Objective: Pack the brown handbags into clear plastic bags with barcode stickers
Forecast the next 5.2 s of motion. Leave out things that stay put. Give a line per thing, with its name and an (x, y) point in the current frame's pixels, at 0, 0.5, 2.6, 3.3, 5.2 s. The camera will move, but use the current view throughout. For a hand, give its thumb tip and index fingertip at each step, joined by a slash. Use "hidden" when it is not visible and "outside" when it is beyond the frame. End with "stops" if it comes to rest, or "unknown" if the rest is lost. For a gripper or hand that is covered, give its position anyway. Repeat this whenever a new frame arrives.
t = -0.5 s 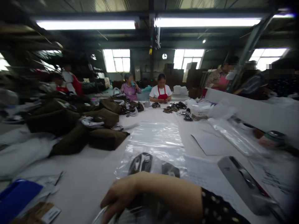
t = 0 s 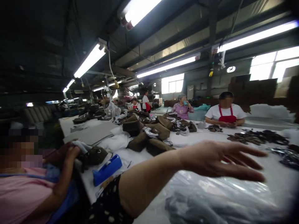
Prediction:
brown handbag in clear plastic bag: outside outside outside (215, 196) outside
left hand: (243, 168)/(257, 149) (209, 212)/(204, 184) (158, 173)/(159, 170) (165, 168)/(165, 174) outside

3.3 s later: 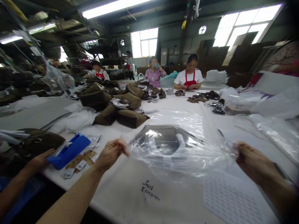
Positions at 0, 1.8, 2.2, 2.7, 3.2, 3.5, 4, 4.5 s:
brown handbag in clear plastic bag: (171, 148) (171, 169) (168, 163) (168, 164) (170, 167) (170, 167) (176, 166) (181, 197)
left hand: (122, 142)/(124, 147) (164, 181)/(166, 173) (166, 179)/(160, 166) (168, 179)/(159, 166) (163, 181)/(152, 170) (165, 178)/(165, 169) outside (150, 223)/outside
right hand: (234, 143)/(234, 147) outside outside outside (158, 178)/(159, 173) (180, 154)/(178, 147) outside outside

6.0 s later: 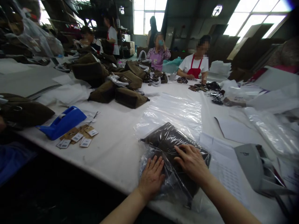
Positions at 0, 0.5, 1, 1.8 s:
brown handbag in clear plastic bag: (174, 159) (174, 154) (174, 152) (172, 163)
left hand: (164, 175)/(165, 162) (160, 171)/(168, 164) (161, 170)/(170, 164) (164, 178)/(171, 168)
right hand: (178, 157)/(175, 148) (294, 179)/(295, 177) (292, 207)/outside (169, 154)/(171, 144)

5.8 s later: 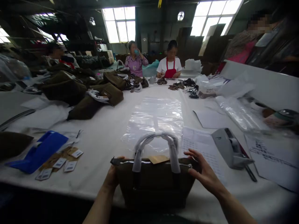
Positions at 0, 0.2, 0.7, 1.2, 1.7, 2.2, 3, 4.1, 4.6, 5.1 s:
brown handbag with white-wrapped handles: (156, 180) (155, 185) (153, 202) (156, 207) (158, 176) (160, 166) (159, 158) stops
clear plastic bag: (156, 121) (156, 121) (156, 121) (156, 121) (156, 121) (156, 121) (158, 120) (157, 113) (159, 116) (161, 120)
left hand: (123, 161)/(126, 158) (117, 171)/(120, 163) (118, 164)/(128, 158) (134, 185)/(133, 184) (144, 184)/(136, 163) (154, 170)/(157, 156) (142, 139)/(141, 139) (135, 143)/(137, 142) unknown
right hand: (191, 166)/(190, 149) (199, 178)/(183, 153) (201, 175)/(187, 175) (176, 188)/(179, 175) (174, 175)/(177, 159) (168, 171)/(160, 161) (174, 139)/(173, 141) unknown

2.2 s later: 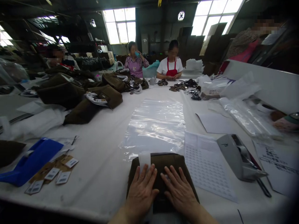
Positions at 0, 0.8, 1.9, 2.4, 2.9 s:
brown handbag with white-wrapped handles: (161, 182) (159, 171) stops
clear plastic bag: (156, 128) (158, 126) (158, 118) (160, 122) (162, 125)
left hand: (154, 187)/(157, 172) (141, 148)/(140, 148) (134, 152)/(136, 151) unknown
right hand: (169, 187)/(161, 176) (176, 148)/(175, 149) unknown

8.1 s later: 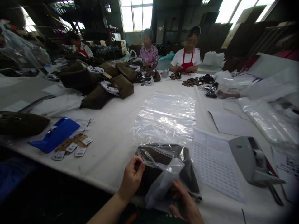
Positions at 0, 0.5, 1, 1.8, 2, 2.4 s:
brown handbag with white-wrapped handles: (166, 174) (165, 173) (164, 174) (162, 169) (163, 168) (165, 169)
clear plastic bag: (166, 165) (167, 175) (166, 176) (165, 172) (164, 171) (165, 174)
left hand: (145, 163)/(146, 164) (148, 220)/(152, 205) (156, 207)/(161, 188) (132, 187)/(130, 171) (131, 188)/(134, 174) (130, 179)/(132, 179)
right hand: (173, 201)/(171, 183) (155, 187)/(150, 172) (178, 186)/(177, 175) (199, 183)/(213, 180) (201, 178)/(199, 178) (204, 196)/(198, 191)

